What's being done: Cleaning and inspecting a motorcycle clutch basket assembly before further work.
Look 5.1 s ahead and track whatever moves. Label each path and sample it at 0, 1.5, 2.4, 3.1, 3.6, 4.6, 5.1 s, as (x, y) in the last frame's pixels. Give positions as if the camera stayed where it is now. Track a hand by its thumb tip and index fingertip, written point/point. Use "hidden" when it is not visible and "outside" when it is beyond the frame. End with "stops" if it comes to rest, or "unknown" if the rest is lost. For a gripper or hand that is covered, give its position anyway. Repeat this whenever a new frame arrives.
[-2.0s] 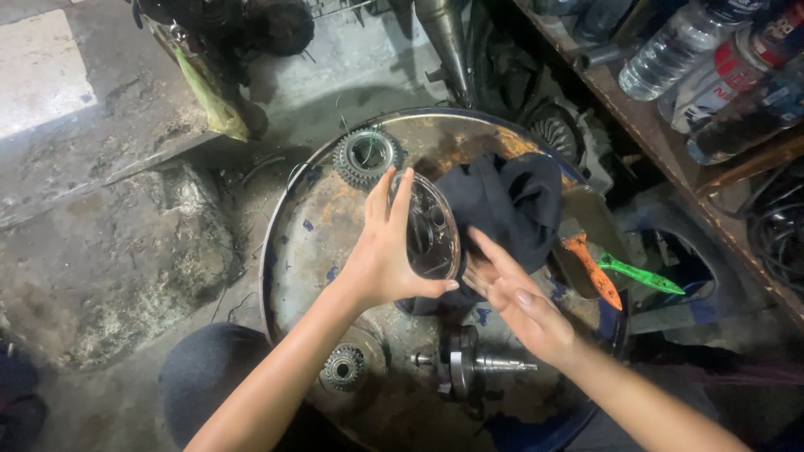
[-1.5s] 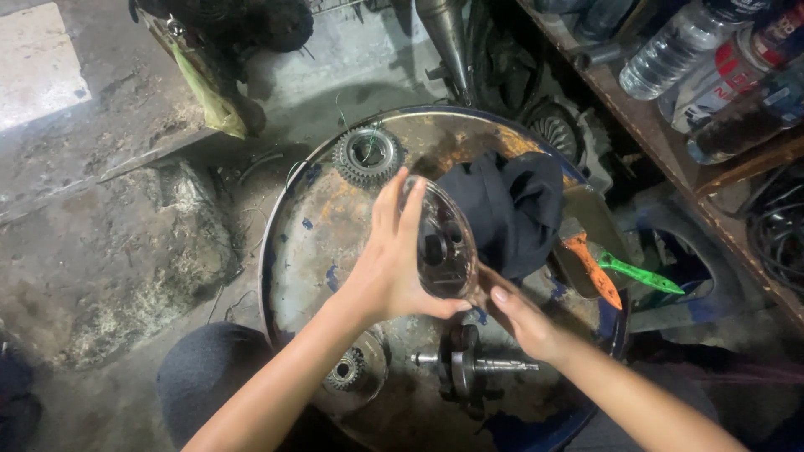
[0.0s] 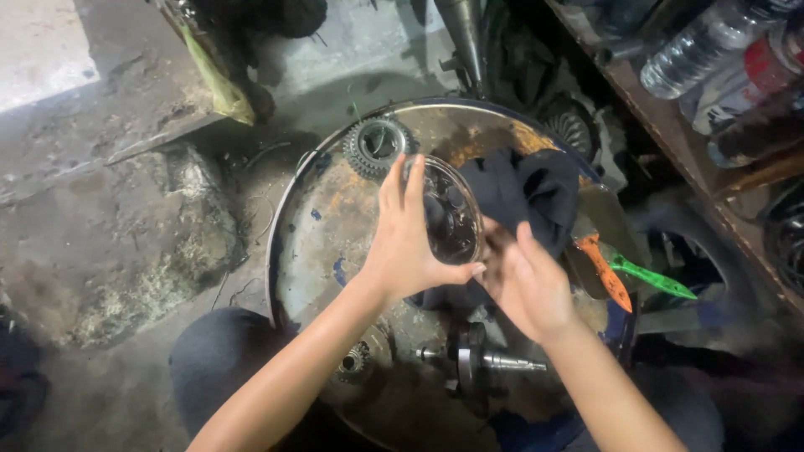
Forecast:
round metal clutch basket: (442, 216) (428, 218) (429, 225) (438, 230) (444, 231) (446, 233) (438, 228)
left hand: (481, 278)/(417, 153) (446, 230)/(398, 156) (423, 220)/(408, 173) (453, 244)/(417, 179) (463, 253)/(414, 177) (477, 260)/(419, 176) (458, 237)/(409, 175)
right hand: (527, 225)/(468, 212) (485, 270)/(476, 226) (462, 289)/(462, 278) (459, 287)/(465, 292) (465, 290)/(471, 285) (475, 277)/(476, 275) (472, 292)/(468, 277)

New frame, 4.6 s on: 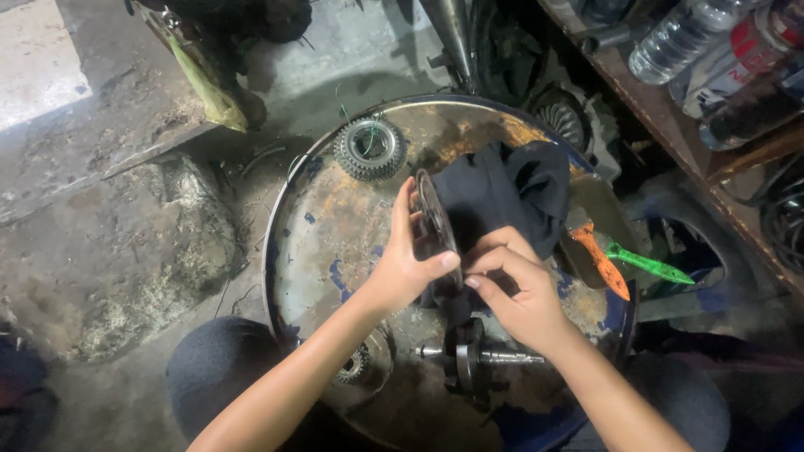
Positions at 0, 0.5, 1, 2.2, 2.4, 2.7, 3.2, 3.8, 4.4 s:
round metal clutch basket: (436, 232) (428, 228) (448, 244) (441, 232) (440, 228) (441, 231) (439, 230) (430, 220) (422, 214)
left hand: (465, 259)/(408, 177) (446, 237)/(398, 176) (481, 304)/(425, 175) (474, 295)/(427, 174) (474, 293)/(423, 171) (473, 292)/(427, 175) (473, 293)/(425, 173) (473, 284)/(409, 160) (466, 260)/(380, 152)
right hand: (466, 275)/(468, 273) (466, 290)/(462, 275) (509, 254)/(496, 243) (493, 261)/(484, 236) (486, 259)/(473, 231) (515, 258)/(492, 236) (528, 250)/(488, 229) (501, 255)/(469, 241) (475, 272)/(456, 258)

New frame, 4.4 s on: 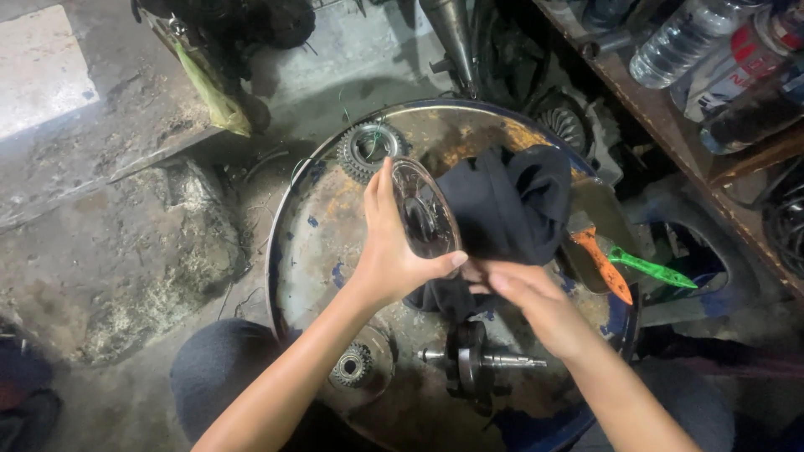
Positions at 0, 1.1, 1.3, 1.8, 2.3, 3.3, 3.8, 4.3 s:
round metal clutch basket: (423, 217) (432, 223) (431, 226) (420, 225) (428, 233) (438, 242) stops
left hand: (467, 262)/(381, 155) (476, 287)/(394, 160) (465, 284)/(397, 161) (420, 234)/(409, 164) (434, 254)/(425, 165) (451, 280)/(426, 174) (458, 286)/(429, 178) (462, 285)/(429, 178)
right hand: (476, 275)/(457, 260) (526, 245)/(470, 233) (474, 285)/(455, 258) (453, 294)/(444, 279) (521, 235)/(524, 225) (456, 292)/(452, 284) stops

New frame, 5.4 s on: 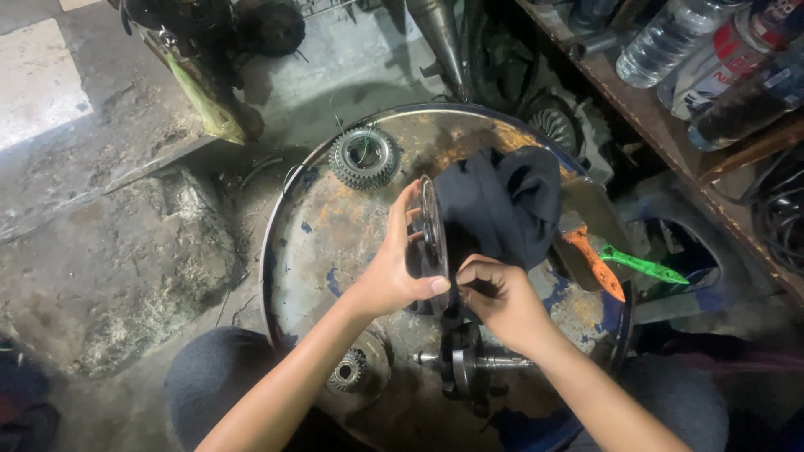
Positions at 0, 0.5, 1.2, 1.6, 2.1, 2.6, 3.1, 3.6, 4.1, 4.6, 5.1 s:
left hand: (453, 293)/(415, 183) (461, 305)/(422, 186) (456, 289)/(409, 175) (462, 295)/(419, 185) (464, 303)/(416, 185) (468, 306)/(424, 183) (465, 305)/(423, 182) (467, 305)/(427, 179) (462, 309)/(432, 183) (450, 299)/(424, 181) (441, 288)/(419, 180)
right hand: (456, 288)/(451, 293) (456, 289)/(455, 291) (455, 288)/(451, 290) (458, 285)/(452, 288) (459, 282)/(453, 283) (464, 280)/(461, 278) (455, 280)/(452, 280) (455, 277)/(458, 277) (461, 273)/(464, 274) (494, 272)/(485, 278) (465, 310)/(456, 301)

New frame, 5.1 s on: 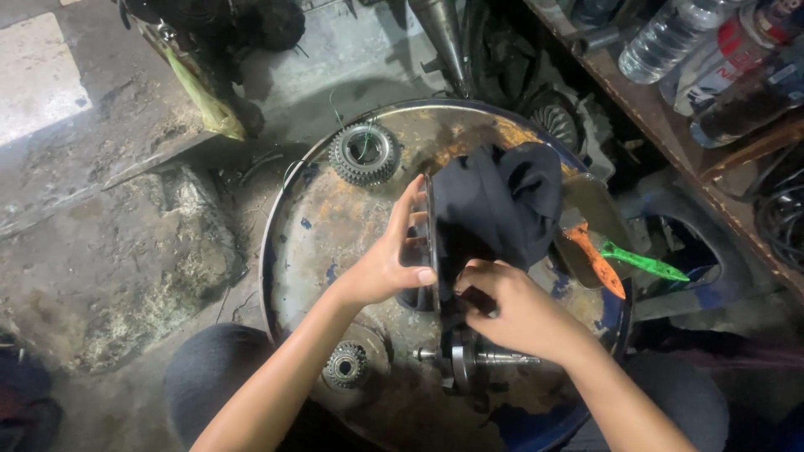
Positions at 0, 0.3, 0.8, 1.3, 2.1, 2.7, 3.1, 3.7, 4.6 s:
round metal clutch basket: (427, 242) (425, 237) (441, 252) (432, 240) (431, 231) (419, 223) stops
left hand: (442, 285)/(420, 176) (434, 279)/(425, 169) (465, 314)/(437, 184) (462, 293)/(414, 174) (459, 280)/(408, 171) (450, 268)/(389, 166) (457, 283)/(392, 164) stops
right hand: (466, 308)/(457, 298) (478, 293)/(478, 288) (491, 273)/(492, 278) (478, 274)/(453, 259) (493, 287)/(470, 247) (506, 262)/(460, 237) (506, 255)/(453, 230) (519, 268)/(479, 235) (480, 269)/(460, 249)

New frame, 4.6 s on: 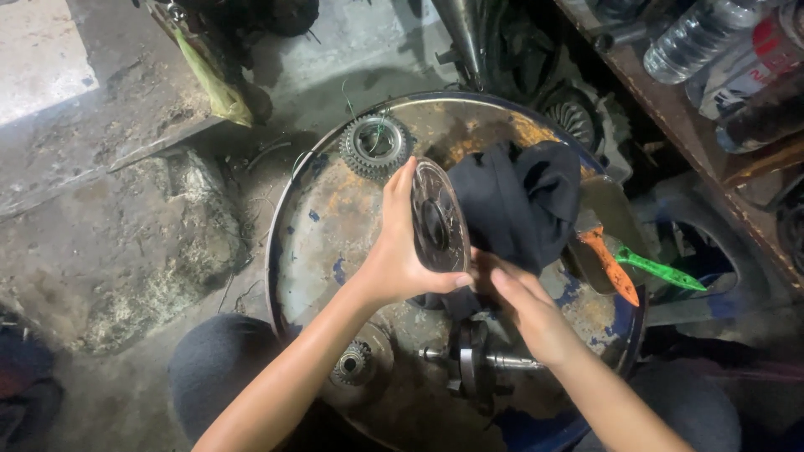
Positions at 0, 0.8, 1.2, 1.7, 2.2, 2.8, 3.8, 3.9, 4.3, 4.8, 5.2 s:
left hand: (471, 287)/(410, 156) (476, 302)/(428, 168) (475, 300)/(436, 172) (471, 295)/(436, 172) (469, 301)/(447, 179) (471, 297)/(445, 175) (467, 304)/(451, 180) (466, 298)/(447, 174) (465, 296)/(445, 174) (464, 296)/(451, 176) (464, 297)/(451, 178)
right hand: (494, 272)/(473, 250) (528, 259)/(485, 241) (544, 244)/(490, 234) (569, 234)/(500, 227) (553, 240)/(488, 233) (574, 239)/(505, 218) (559, 237)/(467, 230) (584, 238)/(492, 228) (581, 233)/(491, 227) (598, 237)/(513, 222) (602, 236)/(512, 222)

